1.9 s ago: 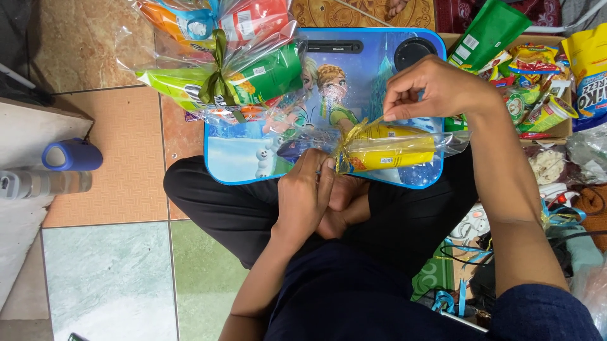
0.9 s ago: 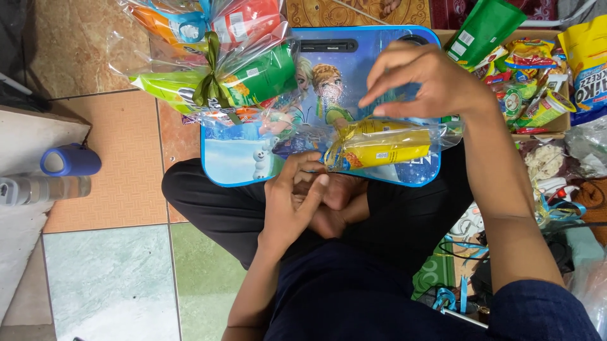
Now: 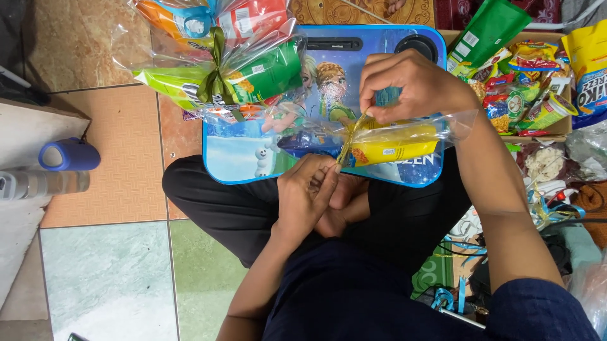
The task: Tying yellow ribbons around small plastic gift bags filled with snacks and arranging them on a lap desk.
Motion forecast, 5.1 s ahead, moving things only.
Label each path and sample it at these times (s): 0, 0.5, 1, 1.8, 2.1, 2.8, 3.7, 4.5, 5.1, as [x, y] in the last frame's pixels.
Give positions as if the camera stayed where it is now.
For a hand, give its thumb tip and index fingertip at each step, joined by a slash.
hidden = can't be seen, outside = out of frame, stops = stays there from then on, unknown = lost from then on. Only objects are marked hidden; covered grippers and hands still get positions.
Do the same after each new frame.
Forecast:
clear gift bag with yellow and blue snacks: [370, 142] [364, 146] [363, 142] [365, 141] [368, 140] [368, 134] [361, 144] [356, 143] [361, 147]
yellow ribbon: [349, 137] [345, 138] [344, 136] [346, 129] [351, 128] [345, 123] [342, 135] stops
left hand: [337, 167]/[336, 169] [338, 173]/[340, 160] [340, 167]/[339, 165] [270, 133]/[286, 134] [275, 132]/[290, 126] [288, 139]/[304, 119] [278, 138]/[270, 150] [271, 143]/[280, 140] [255, 145]/[245, 131]
right hand: [364, 110]/[366, 113] [493, 140]/[487, 149] [343, 158]/[341, 161] [463, 129]/[447, 135] [476, 116]/[452, 120] [456, 114]/[426, 119] [461, 134]/[441, 132] [436, 128]/[438, 131] [554, 139]/[543, 132]

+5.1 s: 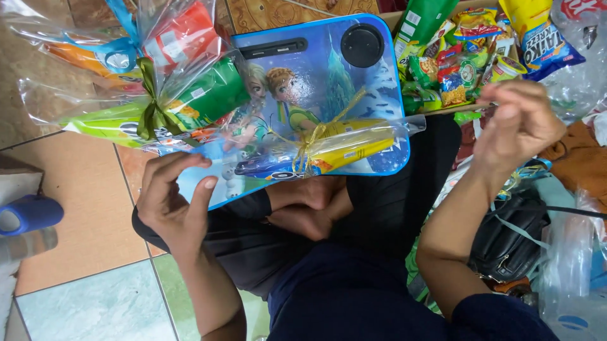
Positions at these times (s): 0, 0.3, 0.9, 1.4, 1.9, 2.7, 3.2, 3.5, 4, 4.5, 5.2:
clear gift bag with yellow and blue snacks: [324, 149] [324, 149] [322, 148] [328, 148] [328, 148] [323, 146] [326, 129] stops
yellow ribbon: [305, 144] [305, 144] [304, 145] [307, 144] [308, 145] [307, 142] [312, 123] stops
small round black sticker: hidden hidden hidden hidden [453, 124] [349, 190] [311, 161] [310, 160] [312, 160] [309, 163] [311, 157]
left hand: [213, 171]/[200, 158] [252, 191]/[228, 166] [269, 192]/[249, 178] [267, 192]/[252, 178] [277, 179]/[237, 152] [297, 171]/[244, 168] [309, 164]/[266, 131] [306, 165]/[267, 133] [311, 164]/[270, 145] [303, 160]/[271, 147] [308, 156]/[269, 143]
right hand: [508, 105]/[497, 99] [480, 114]/[477, 109] [498, 111]/[505, 97] [503, 105]/[503, 105] [448, 118]/[456, 110] [345, 189]/[352, 184] [313, 162]/[319, 159] [308, 162]/[316, 159] [314, 154]/[338, 152] [315, 153]/[342, 160] [316, 155]/[340, 166]

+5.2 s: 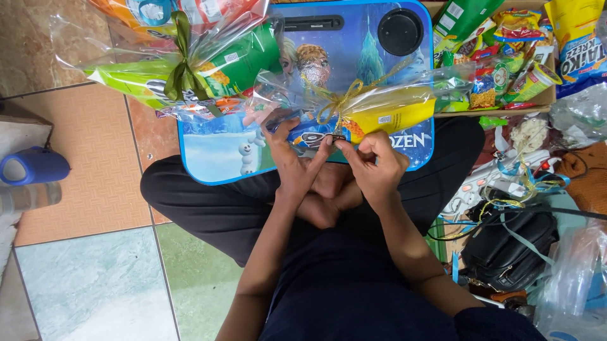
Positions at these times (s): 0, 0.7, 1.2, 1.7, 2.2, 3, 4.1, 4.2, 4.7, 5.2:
clear gift bag with yellow and blue snacks: [353, 112] [353, 113] [355, 114] [355, 117] [355, 129] [344, 136] [345, 143] stops
yellow ribbon: [340, 104] [340, 105] [340, 105] [341, 107] [337, 121] [330, 127] [330, 135] [328, 135] [333, 138] [333, 139]
small round black sticker: [335, 140] [334, 142] [338, 142] [337, 144] [334, 154] [326, 161] [327, 168] [325, 168] [331, 171] [332, 172]
left hand: [331, 140]/[294, 120] [322, 140]/[293, 119] [329, 147]/[255, 130] [309, 162]/[257, 102] [277, 138]/[292, 128] [259, 135]/[237, 129] [276, 158]/[278, 133] [274, 151]/[280, 129] [251, 150]/[262, 150] [268, 146]/[293, 143]
right hand: [340, 139]/[363, 154] [344, 135]/[367, 154] [421, 130]/[467, 80] [397, 155]/[416, 94] [438, 132]/[414, 111] [425, 136]/[441, 122] [420, 140]/[433, 126] [418, 133]/[424, 121] [430, 133]/[440, 129] [420, 136]/[421, 128]

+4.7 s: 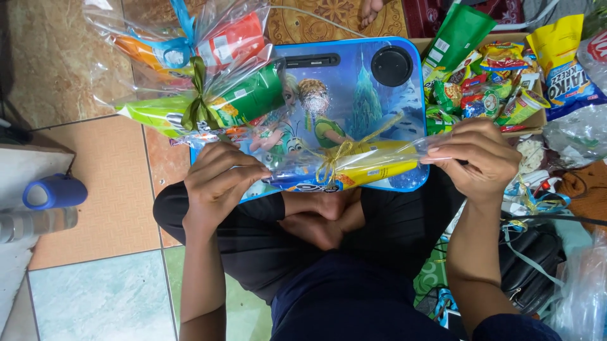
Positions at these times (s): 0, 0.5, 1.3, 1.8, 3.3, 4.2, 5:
clear gift bag with yellow and blue snacks: [343, 165] [343, 165] [345, 161] [344, 157] [338, 159] [333, 153] [321, 132]
yellow ribbon: [331, 159] [330, 160] [330, 154] [328, 151] [320, 149] [321, 144] [313, 113]
small round black sticker: [330, 189] [330, 189] [331, 185] [329, 180] [322, 184] [324, 181] [313, 160]
left hand: [257, 170]/[267, 171] [272, 167]/[294, 164] [270, 163]/[278, 157] [265, 162]/[272, 151] [255, 167]/[281, 161] [277, 191]/[286, 154] [251, 178]/[256, 195]
right hand: [420, 153]/[429, 150] [410, 156]/[410, 149] [423, 146]/[430, 137] [417, 142]/[425, 136] [413, 156]/[395, 143] [386, 152]/[387, 134] [400, 129]/[390, 119]

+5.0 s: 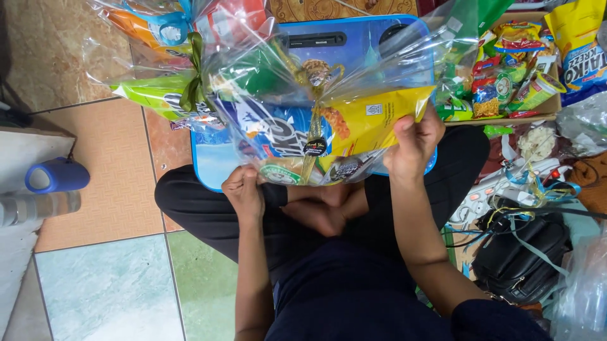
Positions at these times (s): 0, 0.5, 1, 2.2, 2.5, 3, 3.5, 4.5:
clear gift bag with yellow and blue snacks: [324, 118] [316, 141] [280, 124] [225, 152] [225, 152] [220, 150] [226, 150] [229, 152]
yellow ribbon: [317, 98] [293, 138] [253, 130] [214, 147] [213, 147] [209, 148] [215, 149] [217, 148]
small round black sticker: [316, 147] [305, 182] [278, 176] hidden hidden hidden hidden hidden
left hand: [253, 165]/[258, 183] [265, 190]/[238, 131] [234, 174]/[201, 134] [188, 166]/[178, 153] [175, 164]/[184, 176] [184, 163]/[177, 161] [193, 164]/[178, 156] [190, 168]/[184, 162]
right hand: [409, 115]/[397, 105] [386, 142]/[385, 133] [386, 139]/[381, 134] [304, 139]/[297, 127] [302, 141]/[300, 132] [301, 140]/[296, 131] [299, 140]/[296, 132] [302, 139]/[300, 127]

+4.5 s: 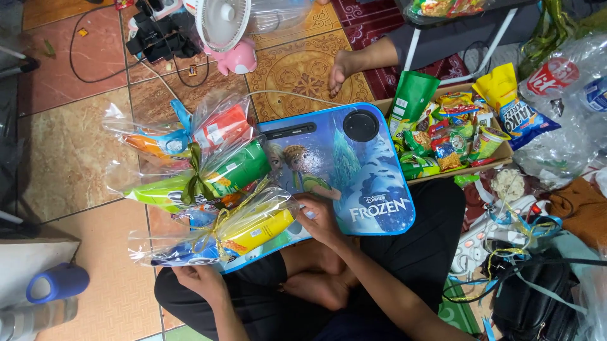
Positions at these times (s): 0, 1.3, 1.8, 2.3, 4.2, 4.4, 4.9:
left hand: [189, 253]/[184, 248] [186, 251]/[177, 246] [180, 251]/[184, 253] [188, 250]/[180, 245] [144, 280]/[128, 267] [181, 258]/[176, 252] [187, 256]/[178, 250]

